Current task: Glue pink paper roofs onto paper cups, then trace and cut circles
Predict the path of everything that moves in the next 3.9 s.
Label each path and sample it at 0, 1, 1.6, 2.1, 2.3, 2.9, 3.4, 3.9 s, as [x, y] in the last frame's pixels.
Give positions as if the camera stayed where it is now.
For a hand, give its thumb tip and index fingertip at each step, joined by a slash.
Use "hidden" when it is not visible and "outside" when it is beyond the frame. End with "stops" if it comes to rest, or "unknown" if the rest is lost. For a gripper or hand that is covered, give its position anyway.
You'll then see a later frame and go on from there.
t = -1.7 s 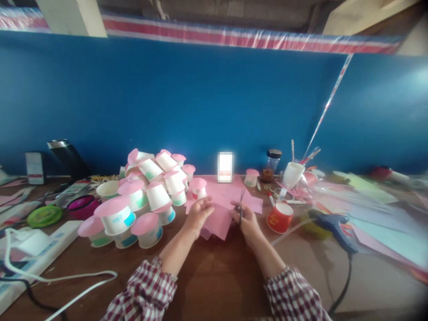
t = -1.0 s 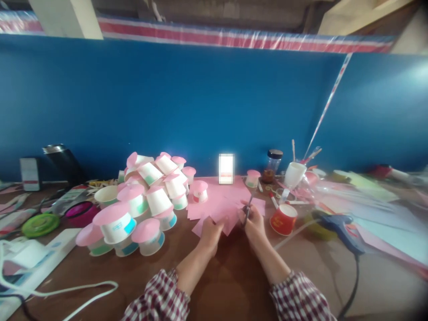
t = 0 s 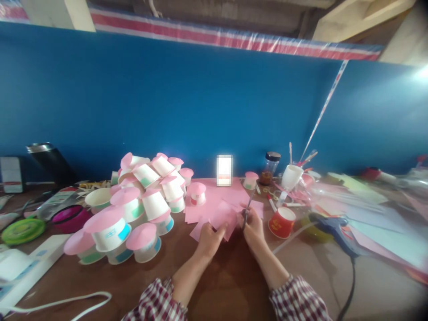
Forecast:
scissors: [246, 214] [246, 216] [239, 216] [236, 217] [233, 217] [230, 217] [226, 220] [226, 220]
pink paper piece: [225, 218] [221, 219] [214, 214] [210, 212] stops
left hand: [227, 222]/[226, 236] [224, 223]/[221, 232] [219, 218]/[217, 221] [216, 216]/[214, 226] [215, 216]/[214, 228] [213, 212]/[207, 225] stops
right hand: [236, 215]/[240, 206] [237, 214]/[239, 207] [232, 217]/[241, 221] [233, 217]/[237, 224] [231, 219]/[234, 215] [225, 221]/[223, 216] [222, 228]/[220, 222] [222, 226]/[219, 223]

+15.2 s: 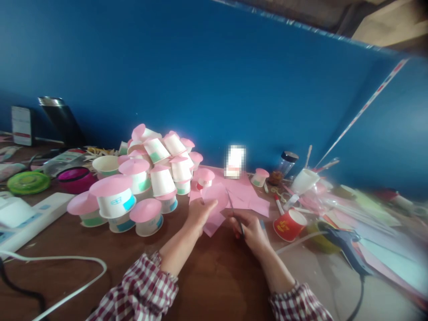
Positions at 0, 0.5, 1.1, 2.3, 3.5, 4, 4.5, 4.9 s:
scissors: [234, 213] [235, 213] [248, 208] [253, 207] [243, 209] [241, 208] [237, 213] [235, 213]
pink paper piece: [215, 196] [214, 197] [227, 208] [229, 197] hidden [220, 191] stops
left hand: [217, 200]/[211, 206] [218, 200]/[212, 206] [231, 210]/[229, 208] [242, 207]/[241, 213] unknown
right hand: [230, 217]/[227, 216] [230, 217]/[228, 217] [241, 210]/[242, 201] [243, 210]/[246, 207] [234, 214]/[235, 205] [234, 214]/[234, 206] [231, 218]/[227, 212] [229, 218]/[225, 212]

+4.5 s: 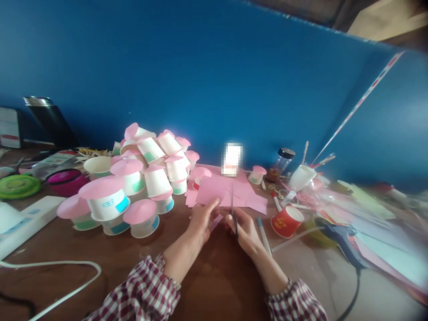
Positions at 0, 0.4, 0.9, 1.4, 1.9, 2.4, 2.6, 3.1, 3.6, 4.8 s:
left hand: [219, 197]/[216, 200] [223, 200]/[219, 205] [226, 202]/[222, 208] stops

